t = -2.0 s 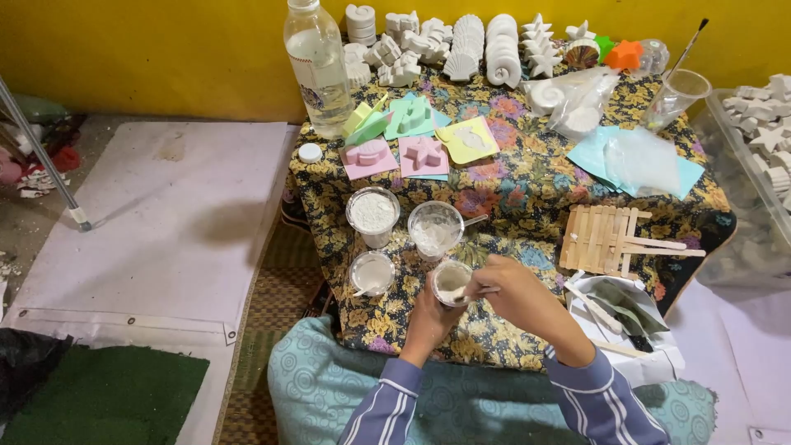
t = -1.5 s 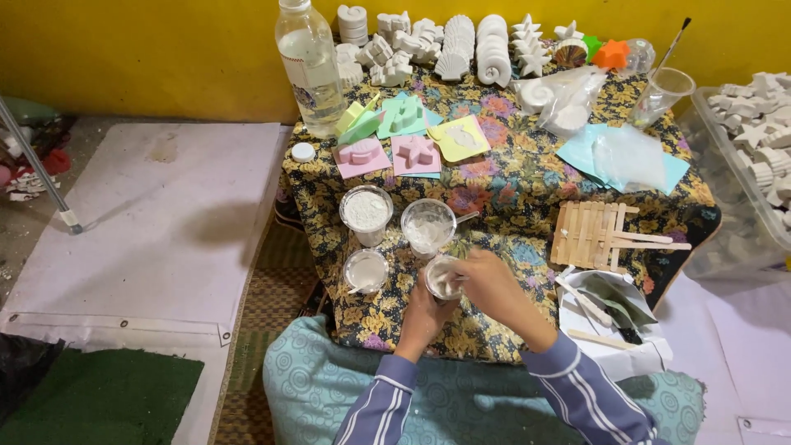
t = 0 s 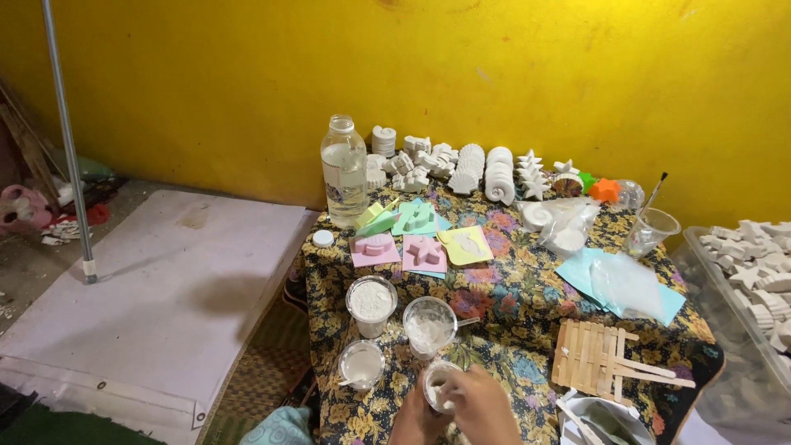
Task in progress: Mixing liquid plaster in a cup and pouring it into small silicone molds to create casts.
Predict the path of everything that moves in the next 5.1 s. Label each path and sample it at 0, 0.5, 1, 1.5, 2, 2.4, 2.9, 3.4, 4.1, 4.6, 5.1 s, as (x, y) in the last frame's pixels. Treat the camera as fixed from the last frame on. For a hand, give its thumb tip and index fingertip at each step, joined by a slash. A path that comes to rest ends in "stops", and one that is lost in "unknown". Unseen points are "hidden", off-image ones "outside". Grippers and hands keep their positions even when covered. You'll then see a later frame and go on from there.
clear plastic mixing cup of plaster: (442, 386) (443, 384) (445, 394) (445, 392) (445, 391) (453, 403) (444, 392) (443, 391) (434, 392) (440, 395) (445, 407)
plaster-coated plastic spoon: (442, 389) (457, 378) (452, 396) (455, 391) (444, 394) (444, 394) (444, 394) (444, 394) (444, 394) (444, 394) (468, 430)
pink silicone mold with elongated cavity: (374, 248) (374, 248) (374, 248) (374, 248) (374, 248) (374, 248) (367, 260) (378, 249) (514, 378) (495, 397) (494, 378)
right hand: (454, 397)/(437, 391) (461, 387)/(456, 386) (456, 408)/(448, 406) (456, 396)/(453, 394) (429, 353)/(421, 314) (386, 263)/(364, 245) (354, 249)/(354, 240) (375, 239)/(368, 231) (519, 407)/(526, 398) (521, 430)/(501, 409) (463, 426)/(460, 427)

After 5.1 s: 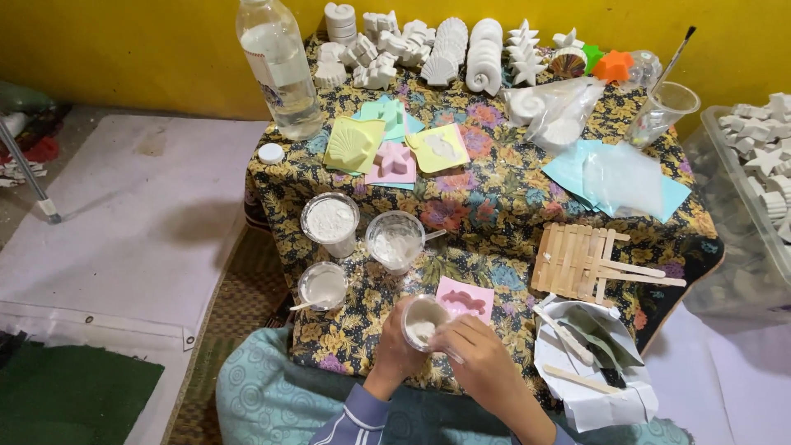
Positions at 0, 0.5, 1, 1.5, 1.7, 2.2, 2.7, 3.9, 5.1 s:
clear plastic mixing cup of plaster: (424, 324) (440, 332) (442, 333) (448, 325) (454, 315) (447, 304) (407, 300) (413, 304) (445, 301)
plaster-coated plastic spoon: (444, 346) (450, 333) (464, 338) (462, 330) (479, 329) (483, 309) (499, 295) (498, 303) (474, 310)
left hand: (441, 335)/(416, 299) (447, 329)/(440, 306) (460, 338)/(439, 305) (458, 329)/(444, 302) (454, 312)/(445, 290) (452, 313)/(438, 290) (430, 303)/(408, 275) (437, 318)/(414, 284) (456, 308)/(437, 281)
right hand: (437, 344)/(434, 345) (455, 327)/(444, 325) (455, 325)/(444, 330) (477, 329)/(463, 335) (467, 330)/(465, 330) (484, 305)/(474, 309) (515, 288)/(513, 290) (505, 306)/(499, 300) (487, 309)/(480, 306)

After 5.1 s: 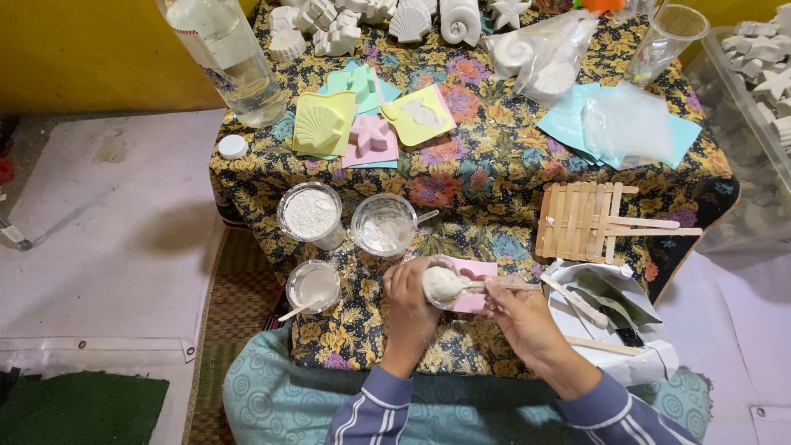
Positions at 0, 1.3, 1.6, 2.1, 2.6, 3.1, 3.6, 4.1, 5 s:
clear plastic mixing cup of plaster: (441, 282) (403, 291) (406, 292) (428, 300) (446, 323) (467, 305) (450, 282) (411, 292) (404, 294)
plaster-coated plastic spoon: (473, 286) (483, 277) (484, 277) (475, 290) (470, 337) (497, 317) (491, 284) (490, 267) (479, 280)
left hand: (454, 288)/(430, 261) (432, 297)/(393, 267) (432, 299)/(398, 264) (450, 302)/(421, 272) (471, 316)/(439, 294) (460, 298)/(467, 276) (461, 309)/(447, 259) (436, 305)/(405, 261) (432, 305)/(399, 267)
right hand: (487, 284)/(479, 281) (487, 276)/(479, 281) (491, 277)/(482, 278) (500, 298)/(493, 294) (475, 320)/(455, 325) (484, 318)/(488, 324) (498, 278)/(492, 282) (501, 266)/(501, 271) (480, 281)/(476, 285)

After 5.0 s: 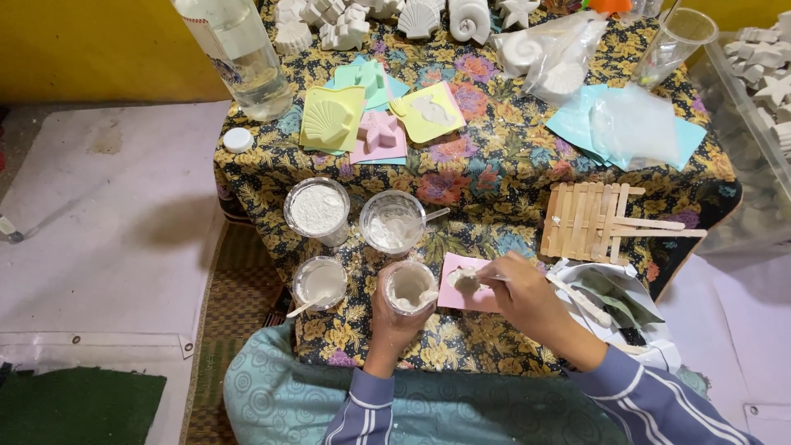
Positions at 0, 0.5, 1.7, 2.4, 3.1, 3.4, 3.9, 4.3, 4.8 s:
clear plastic mixing cup of plaster: (410, 289) (423, 289) (467, 301) (449, 274) (395, 284) stops
plaster-coated plastic spoon: (486, 277) (509, 270) (480, 313) (493, 277) (495, 278) (490, 278) (499, 280) (501, 278) (505, 274)
left hand: (439, 301)/(406, 263) (452, 312)/(417, 264) (482, 302)/(462, 276) (472, 289)/(448, 251) (427, 292)/(387, 261) stops
right hand: (487, 277)/(483, 281) (521, 274)/(512, 277) (475, 304)/(470, 308) (504, 268)/(502, 273) (496, 278)/(490, 278) (490, 276)/(490, 281) (500, 275)/(497, 277) stops

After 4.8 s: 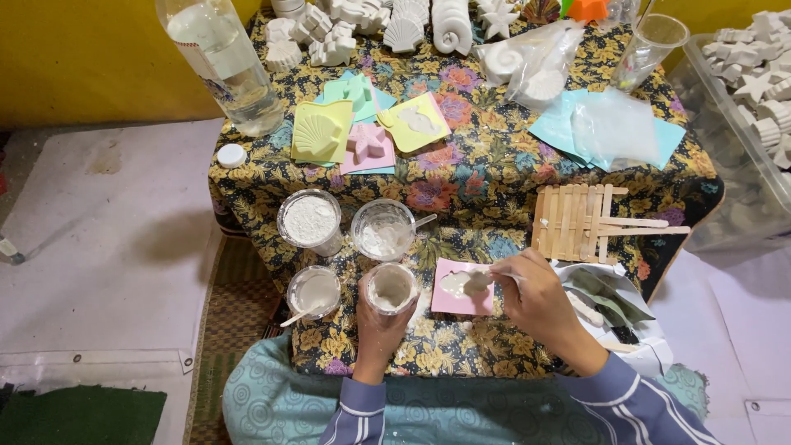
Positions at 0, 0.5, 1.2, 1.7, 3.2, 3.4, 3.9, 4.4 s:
clear plastic mixing cup of plaster: (391, 289) (411, 290) (439, 296) (379, 284) (384, 286) stops
plaster-coated plastic spoon: (494, 276) (506, 259) (466, 293) (481, 286) (493, 281) stops
left hand: (420, 298)/(383, 270) (431, 311)/(392, 274) (450, 296)/(423, 272) (406, 295)/(364, 269) stops
right hand: (492, 272)/(491, 275) (522, 257)/(516, 259) (476, 291)/(475, 301) (486, 291)/(482, 281) (499, 280)/(497, 282) (500, 279)/(499, 284) (496, 277)/(498, 281) (500, 275)/(499, 277)

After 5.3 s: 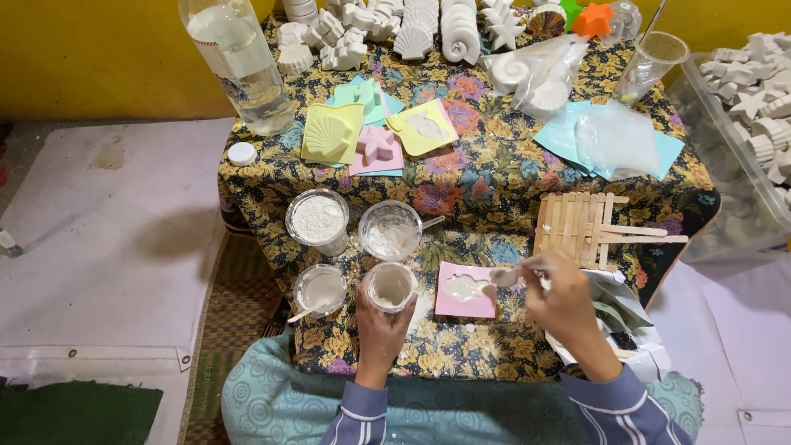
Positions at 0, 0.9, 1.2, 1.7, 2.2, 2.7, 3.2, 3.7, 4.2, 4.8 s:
left hand: (415, 301)/(374, 271) (400, 294)/(360, 269) (404, 305)/(368, 278) (436, 308)/(420, 287) (439, 301)/(440, 281) (443, 303)/(443, 277) (444, 300)/(438, 273) stops
right hand: (527, 273)/(520, 269) (487, 311)/(486, 283) (488, 315)/(503, 281) (486, 307)/(485, 283) (489, 300)/(487, 280) (489, 299)/(488, 274) stops

